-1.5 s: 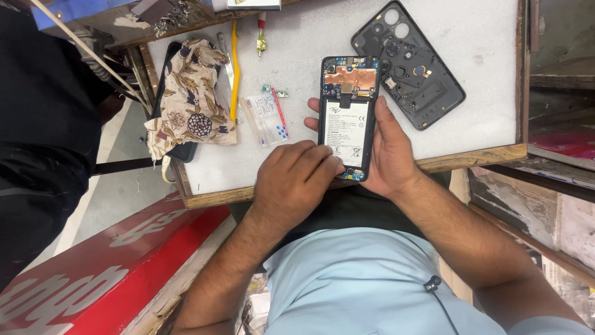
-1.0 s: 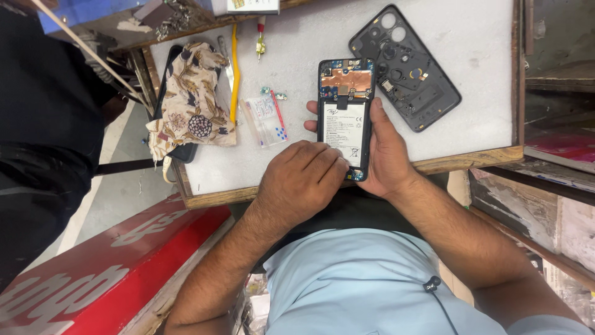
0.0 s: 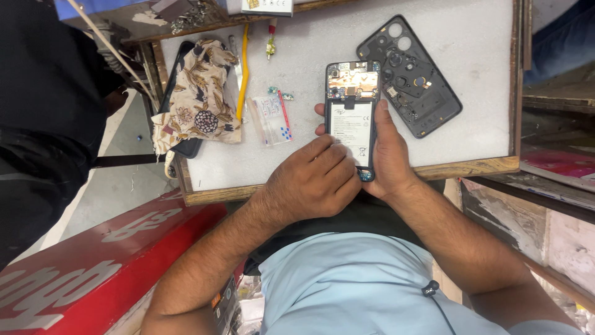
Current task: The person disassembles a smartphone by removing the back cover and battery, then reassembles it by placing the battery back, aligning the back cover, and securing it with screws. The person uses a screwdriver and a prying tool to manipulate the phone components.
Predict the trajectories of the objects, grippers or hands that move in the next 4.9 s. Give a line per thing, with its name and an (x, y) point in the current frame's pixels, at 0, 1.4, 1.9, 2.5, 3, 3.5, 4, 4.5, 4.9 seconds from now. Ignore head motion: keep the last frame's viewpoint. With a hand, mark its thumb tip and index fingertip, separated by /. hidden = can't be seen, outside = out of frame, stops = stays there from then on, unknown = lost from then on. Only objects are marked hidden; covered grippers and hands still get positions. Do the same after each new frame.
opened smartphone with cracked screen: (351, 121) (361, 123) (363, 122) (368, 122) (369, 121) (370, 121) (365, 125) (368, 126) (363, 131)
white itel battery: (351, 133) (351, 133) (351, 133) (351, 133) (351, 133) (351, 133) (351, 133) (351, 133) (369, 143)
flat metal prying tool: (236, 63) (210, 70) (143, 117) (293, 179) (328, 182) (299, 158) (299, 160) (303, 160) (306, 179)
beige floral cloth: (200, 98) (243, 94) (225, 120) (239, 114) stops
yellow toothbrush: (244, 72) (286, 126) (294, 135) stops
left hand: (349, 176)/(345, 173) (221, 94)/(224, 81) (171, 133)/(148, 107) (309, 174)/(317, 167) (335, 175)/(333, 163) (311, 157)/(323, 156) (300, 158)/(319, 160) (303, 155)/(323, 162) (306, 168)/(322, 175)
right hand: (389, 98)/(336, 96) (403, 96)/(346, 89) (404, 100)/(348, 91) (410, 102)/(351, 91) (409, 107)/(351, 91) (410, 104)/(349, 94) (404, 104)/(347, 97) (407, 105)/(349, 98) (403, 107)/(346, 103)

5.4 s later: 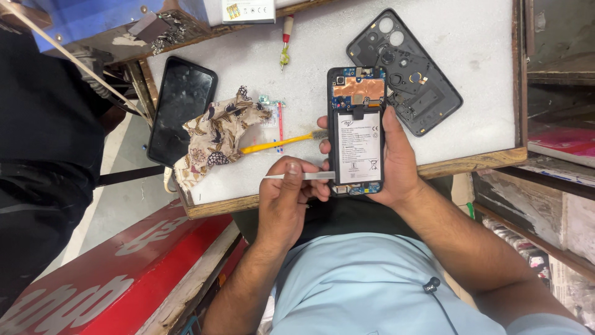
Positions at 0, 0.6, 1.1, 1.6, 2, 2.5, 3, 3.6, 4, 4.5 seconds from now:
opened smartphone with cracked screen: (356, 131) (364, 114) (368, 127) (380, 125) (373, 129) (354, 131) (355, 129) (355, 130) (351, 130) (354, 134)
white itel battery: (359, 148) (344, 165) (324, 40) outside outside outside hidden hidden hidden hidden
white Chinkara battery with green sticker: (248, 9) (248, 9) (248, 9) (248, 9) (248, 9) outside (338, 163) (354, 145) (353, 144) (358, 152)
flat metal prying tool: (300, 176) (286, 190) (267, 66) (271, 60) (274, 57) (262, 65) (247, 74) stops
left hand: (292, 167)/(315, 174) (313, 182)/(298, 179) (304, 55)/(295, 53) unknown
right hand: (395, 106)/(333, 109) (407, 115)/(341, 105) (415, 109)/(353, 96) (427, 116)/(367, 94) (416, 117)/(358, 96) (368, 137)/(353, 96) (383, 110)/(345, 103) (407, 116)/(350, 96) (400, 121)/(349, 100) (404, 127)/(353, 101)

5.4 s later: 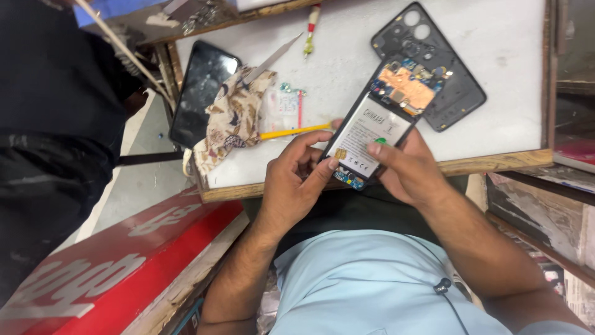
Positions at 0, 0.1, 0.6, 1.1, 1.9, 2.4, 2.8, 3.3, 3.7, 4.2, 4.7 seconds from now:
opened smartphone with cracked screen: (382, 124) (389, 125) (408, 109) (405, 105) (418, 94) (420, 100) (420, 99) (432, 101) (424, 101) (373, 95) (362, 109)
white Chinkara battery with green sticker: (370, 138) (373, 137) (404, 113) (404, 113) (404, 113) (404, 113) (404, 113) (404, 113) (404, 113) hidden hidden
white charging cable: hidden hidden (311, 193) (251, 199) (96, 214) (349, 170) (353, 165) (350, 159) (274, 197) (266, 203) (259, 208)
left hand: (335, 160)/(330, 132) (326, 162)/(322, 137) (300, 213)/(305, 199) (315, 198)/(311, 188) (127, 225)/(124, 215) (349, 175)/(348, 158) (351, 176)/(346, 162) (344, 176)/(346, 159) (354, 161)/(354, 146) (339, 152)/(334, 135) (343, 161)/(323, 113)
right hand: (371, 145)/(356, 113) (373, 152)/(368, 118) (381, 171)/(389, 111) (371, 169)/(380, 115) (372, 161)/(375, 124) (376, 163)/(382, 126) (377, 163)/(380, 131) (371, 163)/(381, 131) (367, 155)/(371, 131) (370, 154)/(392, 100) (363, 155)/(370, 123)

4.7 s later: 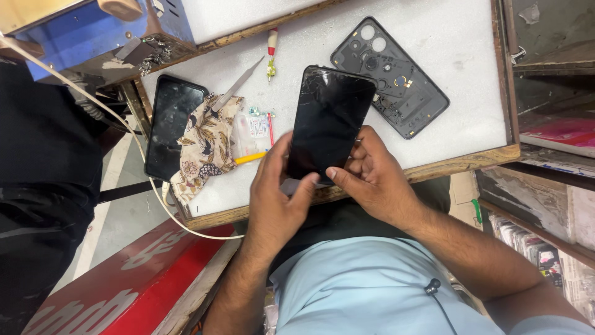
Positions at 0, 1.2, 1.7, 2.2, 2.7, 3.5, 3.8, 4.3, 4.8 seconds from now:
opened smartphone with cracked screen: (328, 126) (334, 126) (337, 126) (344, 123) (346, 120) (327, 144) (335, 149) (343, 174) (341, 173)
white charging cable: (236, 236) (252, 232) (252, 233) (256, 228) (227, 234) (167, 201) (180, 227) (220, 217) (217, 219)
left hand: (316, 177)/(291, 134) (347, 175)/(292, 120) (347, 174)/(293, 119) (349, 174)/(297, 120) (314, 177)/(303, 142) (275, 176)/(280, 152) (274, 174)/(288, 153) (293, 200)/(291, 191) (296, 203)/(292, 195)
right hand: (335, 170)/(338, 138) (338, 169)/(340, 136) (339, 169)/(341, 134) (337, 170)/(346, 117) (339, 168)/(351, 114) (379, 150)/(400, 96) (358, 157)/(353, 117) (373, 175)/(376, 164) (379, 179)/(374, 176)

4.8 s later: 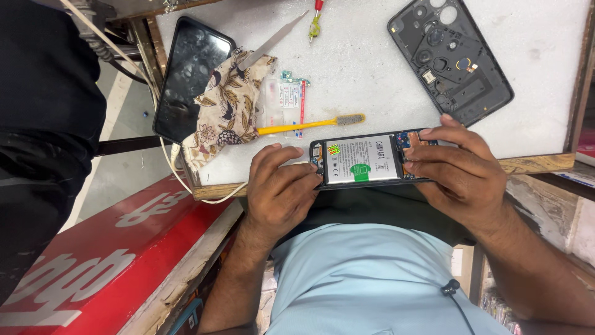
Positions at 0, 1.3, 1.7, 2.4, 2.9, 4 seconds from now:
opened smartphone with cracked screen: (374, 159) (362, 122) (360, 108) (384, 135) (377, 119) (384, 120)
white charging cable: (232, 194) (211, 205) (187, 185) (237, 188) (236, 194) (245, 179)
black phone back cover: (450, 56) (436, 54) (467, 32) (484, 34) stops
left hand: (318, 185)/(318, 176) (315, 134)/(304, 123) (310, 122)/(301, 113) (318, 162)/(325, 150) (328, 130)/(314, 120) (329, 155)/(333, 145)
right hand: (414, 171)/(411, 167) (438, 125)/(462, 62) (468, 100)/(514, 25) (419, 144)/(416, 127) (405, 124)/(412, 108) (413, 155)/(418, 136)

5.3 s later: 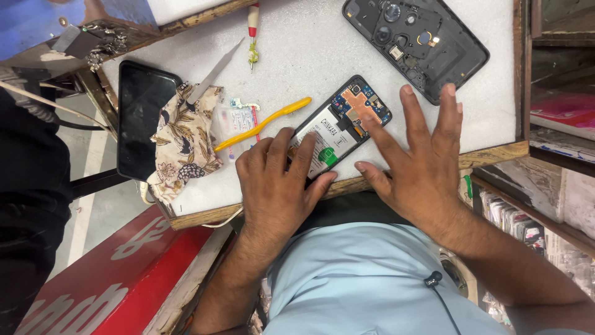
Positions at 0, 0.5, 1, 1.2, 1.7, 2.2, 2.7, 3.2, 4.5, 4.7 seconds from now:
opened smartphone with cracked screen: (333, 131) (317, 139) (317, 139) (317, 139) (317, 139) (317, 139) (317, 139) (317, 139) (307, 116) (326, 116)
white charging cable: (230, 219) (274, 182) (279, 178) (279, 178) (278, 178) (279, 178) (277, 180) (278, 179) (258, 197) (210, 237)
left hand: (332, 177)/(310, 135) (264, 177)/(259, 166) (284, 186)/(273, 174) (284, 184)/(273, 175) (282, 183)/(272, 175) (283, 184)/(273, 175) (281, 183)/(272, 175) (282, 184)/(273, 176) (256, 157)/(284, 128) (308, 168)/(294, 130)
right hand: (360, 167)/(368, 120) (399, 98)/(363, 75) (380, 129)/(366, 103) (355, 141)/(342, 123) (347, 149)/(351, 106) (340, 166)/(353, 103) (387, 73)/(347, 60) (398, 69)/(349, 60) (454, 112)/(429, 111) (440, 121)/(419, 116)

